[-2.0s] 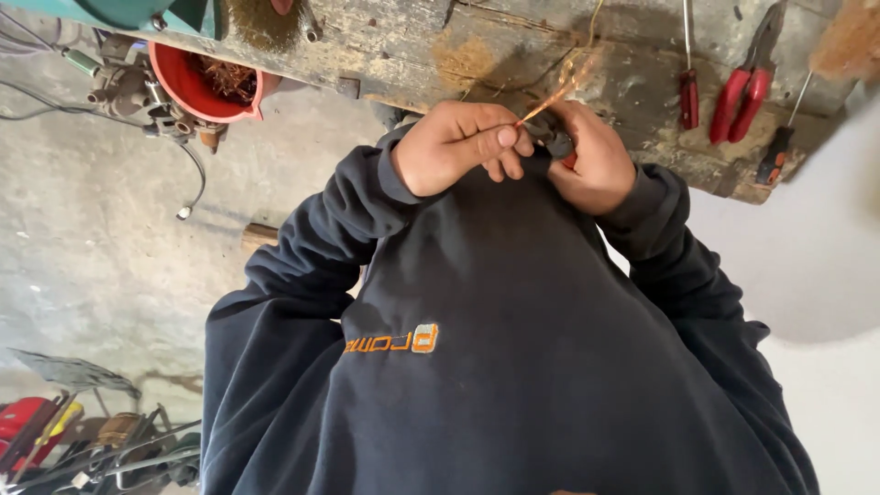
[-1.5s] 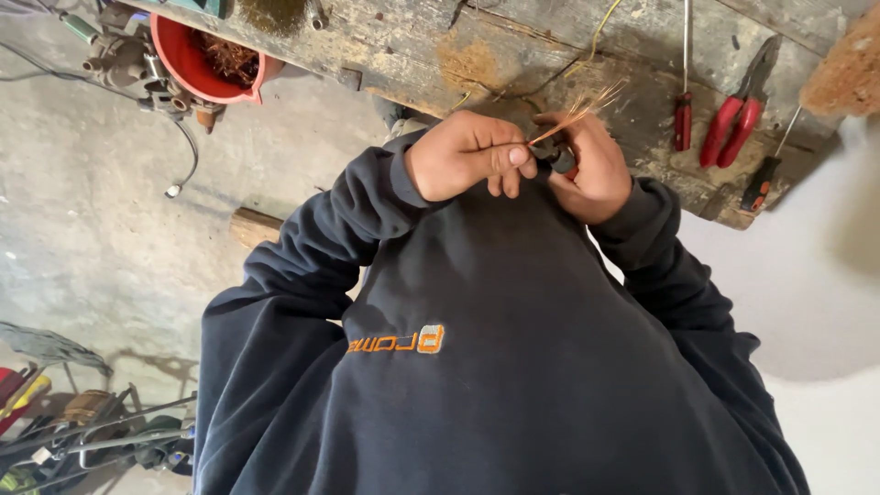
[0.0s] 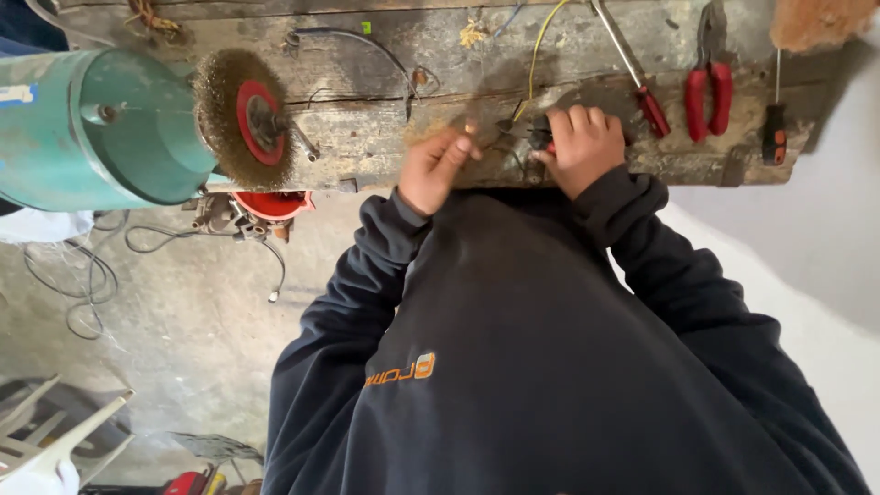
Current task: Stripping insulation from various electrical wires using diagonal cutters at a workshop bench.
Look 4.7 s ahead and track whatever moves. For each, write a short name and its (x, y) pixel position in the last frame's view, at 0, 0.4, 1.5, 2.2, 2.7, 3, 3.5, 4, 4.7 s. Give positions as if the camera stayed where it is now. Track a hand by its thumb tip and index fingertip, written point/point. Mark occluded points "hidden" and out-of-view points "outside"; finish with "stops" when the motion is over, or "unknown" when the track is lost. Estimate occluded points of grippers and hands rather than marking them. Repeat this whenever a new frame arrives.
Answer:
red and black diagonal cutters: (561, 135) (512, 128) (512, 128) (512, 128) (512, 128) (512, 128) (512, 128) (480, 126) (504, 161)
red insulated copper wire: (469, 131) (499, 166) hidden hidden (375, 189) (406, 175) (400, 196) (392, 199) (374, 196)
left hand: (464, 142)/(472, 151) (502, 181)/(493, 186) (454, 317)/(466, 317) (382, 173)/(413, 195) (352, 165)/(364, 117) (354, 156)/(364, 103) (358, 205)/(373, 184) (383, 210)/(384, 199) (365, 206)/(374, 198)
right hand: (534, 157)/(550, 123) (512, 165)/(513, 160) (353, 183)/(362, 186) (369, 189)/(364, 181) (502, 221)/(497, 204) (425, 203)/(423, 189) (428, 205)/(430, 202) (476, 161)/(480, 121) (487, 203)/(480, 179)

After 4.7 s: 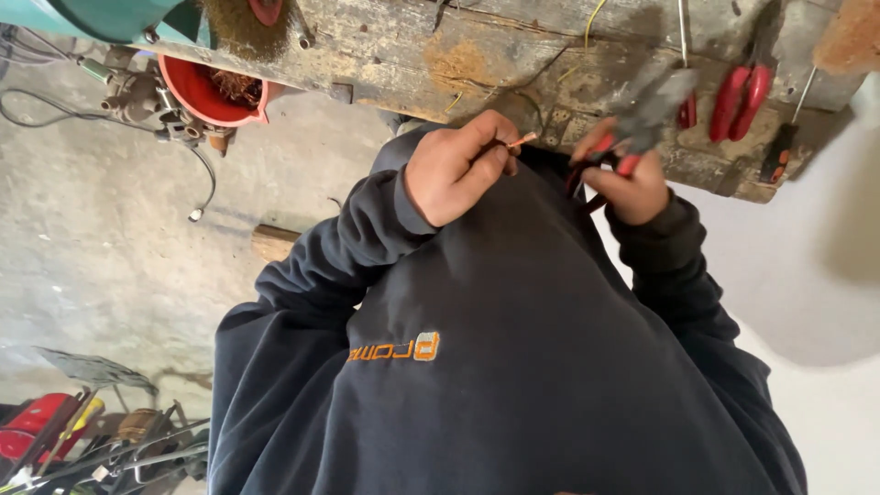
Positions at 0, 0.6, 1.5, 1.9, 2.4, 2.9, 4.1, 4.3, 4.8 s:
red and black diagonal cutters: (626, 138) (561, 155) (544, 164) (543, 176) (539, 176) (531, 163) (541, 172) (537, 174) (542, 158)
red insulated copper wire: (516, 143) (518, 154) (530, 167) (530, 187) (531, 185) (518, 168) (518, 163) (526, 163) (542, 144)
left hand: (502, 152)/(513, 145) (517, 162)/(507, 154) (522, 184)/(513, 184) (521, 198)/(524, 193) (517, 199)/(517, 199) (509, 183)/(513, 186) (505, 180)/(514, 101) (510, 189)/(518, 106) (512, 173)/(514, 157)
right hand: (593, 179)/(592, 150) (558, 178)/(556, 132) (529, 181)/(535, 126) (522, 184)/(532, 145) (509, 182)/(526, 155) (506, 179)/(516, 137) (539, 189)/(530, 141) (530, 190)/(526, 148) (537, 169)/(527, 130)

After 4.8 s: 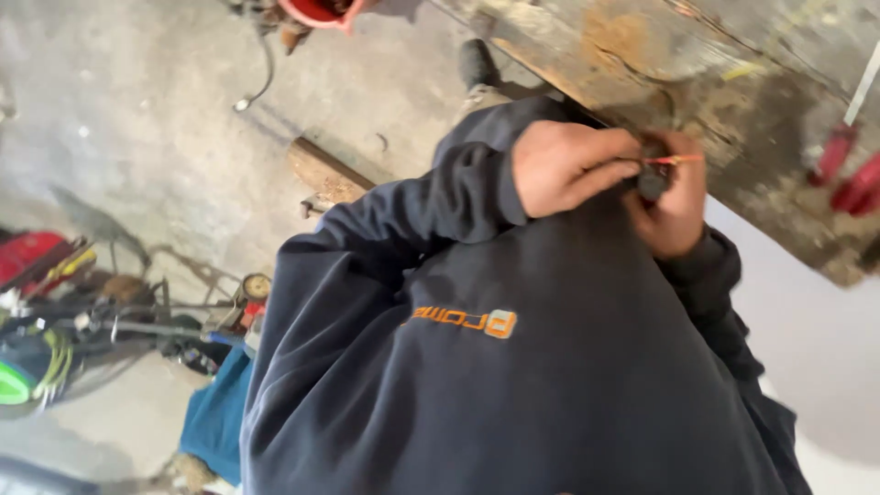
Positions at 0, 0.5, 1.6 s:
red and black diagonal cutters: (655, 176) (640, 183) (642, 196)
red insulated copper wire: (663, 161) (639, 180) (646, 215)
left hand: (631, 181)/(638, 165) (621, 187)/(622, 180) (623, 212)/(631, 199)
right hand: (632, 185)/(645, 141) (618, 174)/(646, 150) (621, 182)/(644, 161)

